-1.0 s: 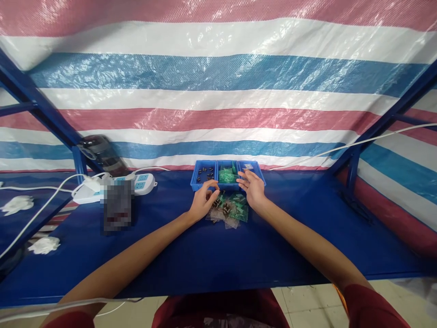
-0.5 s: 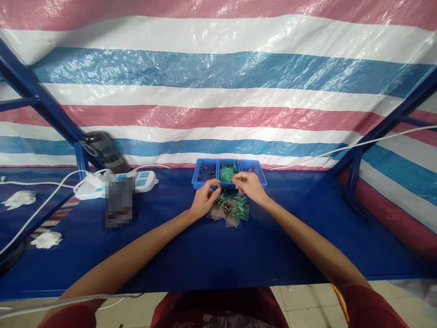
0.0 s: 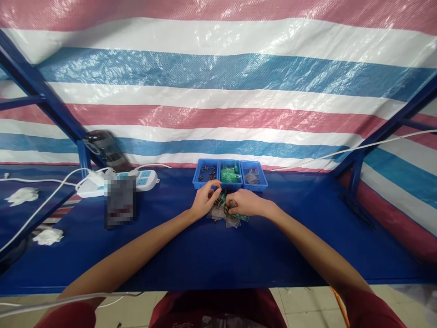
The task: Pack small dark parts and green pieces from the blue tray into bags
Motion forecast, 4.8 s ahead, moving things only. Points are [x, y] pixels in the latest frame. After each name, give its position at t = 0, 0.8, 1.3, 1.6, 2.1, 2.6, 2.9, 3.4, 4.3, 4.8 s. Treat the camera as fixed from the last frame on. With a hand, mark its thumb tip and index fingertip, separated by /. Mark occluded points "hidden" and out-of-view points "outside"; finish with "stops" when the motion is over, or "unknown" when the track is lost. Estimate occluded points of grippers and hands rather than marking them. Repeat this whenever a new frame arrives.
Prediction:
small dark part: hidden hidden hidden [226, 191] [231, 179] [231, 181] [224, 187] stops
right hand: [230, 214]/[231, 209] [233, 212]/[233, 212] [232, 214]/[234, 213] [229, 200]/[230, 201] [234, 178]/[231, 177] [231, 178]/[231, 187] [227, 185]/[226, 189] [227, 190]/[225, 189] [229, 188]/[226, 186] [229, 190]/[227, 190]

